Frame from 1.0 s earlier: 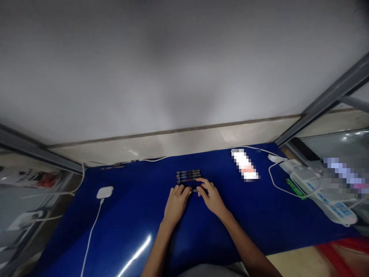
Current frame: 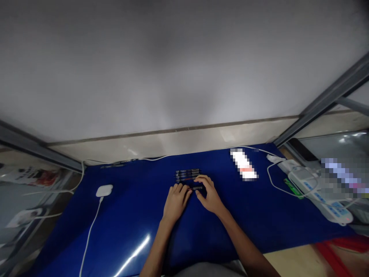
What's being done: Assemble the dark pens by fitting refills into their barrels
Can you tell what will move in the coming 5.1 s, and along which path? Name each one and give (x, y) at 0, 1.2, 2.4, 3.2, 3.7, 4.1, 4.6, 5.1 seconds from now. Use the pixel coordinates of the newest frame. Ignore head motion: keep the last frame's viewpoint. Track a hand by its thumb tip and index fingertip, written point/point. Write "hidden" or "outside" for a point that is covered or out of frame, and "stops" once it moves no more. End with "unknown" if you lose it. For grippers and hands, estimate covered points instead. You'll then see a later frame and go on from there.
dark pen: (192, 189) (175, 189) (180, 191) stops
dark pen tip section: (198, 188) (214, 178) (213, 173) stops
red pen refill: hidden (184, 183) (193, 187) stops
left hand: (190, 191)/(190, 191) (177, 187)/(179, 194) (185, 190)/(184, 193) stops
right hand: (197, 190)/(195, 182) (211, 177)/(210, 170) (202, 184)/(201, 188) (201, 186)/(199, 190) stops

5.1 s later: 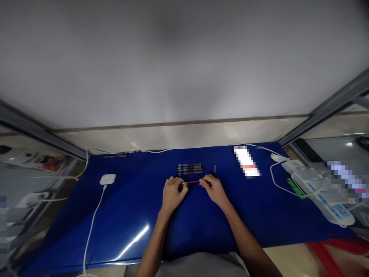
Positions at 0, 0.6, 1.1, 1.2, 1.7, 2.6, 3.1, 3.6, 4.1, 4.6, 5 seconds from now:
dark pen: (181, 185) (189, 184) (186, 182) (186, 182) (186, 182) (191, 185) (193, 185) (192, 185) (192, 185) (192, 185) (185, 181)
dark pen tip section: (214, 168) (214, 168) (214, 168) (217, 171) (206, 178) (196, 185) (197, 185) (197, 186) hidden hidden hidden
left hand: (185, 183)/(184, 188) (192, 185)/(188, 188) (188, 182)/(185, 185) (188, 182)/(185, 185) (188, 182)/(185, 185) (193, 187)/(191, 185) (193, 187)/(194, 182) (190, 185)/(191, 184) (192, 187)/(192, 185) (193, 187)/(192, 185) (186, 180)/(186, 179)
right hand: (201, 180)/(200, 185) (198, 183)/(196, 186) (215, 174)/(215, 167) (217, 173)/(216, 167) (210, 175)/(206, 173) (199, 183)/(196, 182) (200, 181)/(200, 190) (196, 185)/(195, 186) (197, 185)/(196, 189) (197, 185)/(197, 189) (197, 187)/(193, 181)

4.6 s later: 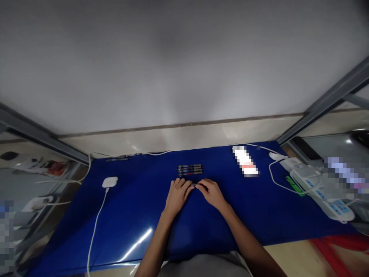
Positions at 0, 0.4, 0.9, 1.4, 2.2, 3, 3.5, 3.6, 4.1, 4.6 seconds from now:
dark pen: (192, 185) (186, 181) (190, 185) (210, 184) (221, 186) (223, 187) (221, 190) stops
left hand: (193, 187)/(192, 185) (186, 180)/(186, 179) (190, 187)/(190, 183) (209, 190)/(210, 189) (184, 188)/(186, 189) stops
right hand: (197, 185)/(198, 189) (197, 186)/(193, 181) (204, 180)/(203, 176) (222, 170)/(211, 177) (231, 172)/(231, 184) (233, 173)/(232, 184) (229, 174)/(229, 184) stops

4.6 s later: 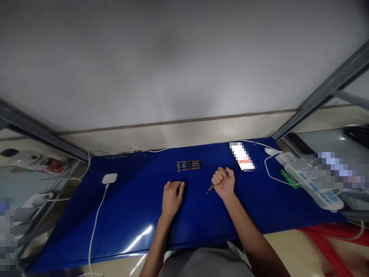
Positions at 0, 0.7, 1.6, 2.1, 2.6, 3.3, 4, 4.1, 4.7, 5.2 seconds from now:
dark pen: (216, 183) (211, 184) (176, 179) (154, 173) stops
dark pen: (189, 169) (189, 169) (189, 169) (189, 169) (188, 178) (190, 181) stops
left hand: (184, 184)/(185, 186) (212, 199)/(207, 194) (178, 176)/(180, 177) (155, 173)/(153, 172) (166, 177)/(162, 171) (187, 184)/(190, 181) stops
right hand: (225, 167)/(225, 177) (222, 166)/(221, 177) (187, 191)/(185, 189) (194, 179)/(192, 171) (197, 177)/(195, 175) (194, 181)/(190, 183) (196, 180)/(195, 187) (195, 183)/(194, 184) (197, 181)/(193, 172) (195, 185)/(193, 172)

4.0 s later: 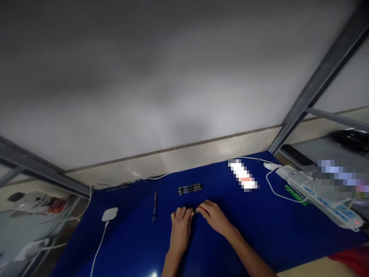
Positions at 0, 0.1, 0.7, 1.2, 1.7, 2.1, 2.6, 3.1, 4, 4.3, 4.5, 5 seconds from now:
dark pen: (193, 212) (192, 210) (194, 211) (193, 209) (185, 212) (183, 211) (184, 211) (190, 211) (185, 211) stops
dark pen tip section: hidden (197, 210) (195, 207) (196, 204) (199, 202) (205, 190) (208, 183) stops
right hand: (198, 207)/(198, 215) (198, 210)/(197, 212) (200, 208)/(195, 197) (199, 213)/(195, 198) (205, 198)/(203, 192) (214, 189)/(213, 189) (210, 193)/(207, 188) (199, 205)/(200, 212) (203, 200)/(203, 203) (203, 200)/(205, 208) (203, 202)/(201, 203) (202, 203)/(203, 205)

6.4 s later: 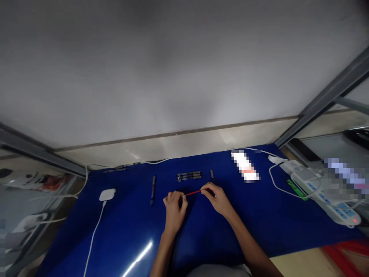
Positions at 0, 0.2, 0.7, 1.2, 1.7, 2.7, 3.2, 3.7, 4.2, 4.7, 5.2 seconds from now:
dark pen: (182, 197) (182, 197) (188, 198) (185, 198) (185, 197) (184, 197) (184, 197) (192, 199) stops
dark pen tip section: (212, 174) (212, 174) (212, 174) (212, 174) (213, 186) (204, 194) (202, 197) (198, 205) (193, 212) (195, 218) (195, 215)
left hand: (184, 196)/(186, 199) (184, 197)/(186, 199) (190, 199)/(191, 200) (188, 198)/(189, 199) (188, 196)/(188, 198) (187, 196)/(188, 198) (188, 196)/(188, 198) (192, 201)/(194, 194) (190, 200)/(193, 196) (188, 200)/(191, 197) (188, 199)/(191, 198)
right hand: (202, 190)/(201, 193) (203, 190)/(203, 196) (199, 195)/(199, 202) (210, 183)/(207, 178) (217, 180)/(213, 180) (208, 186)/(204, 186) (207, 187)/(203, 188) (199, 195)/(195, 193) (198, 198)/(195, 197) (197, 199)/(195, 196) (196, 199)/(195, 200)

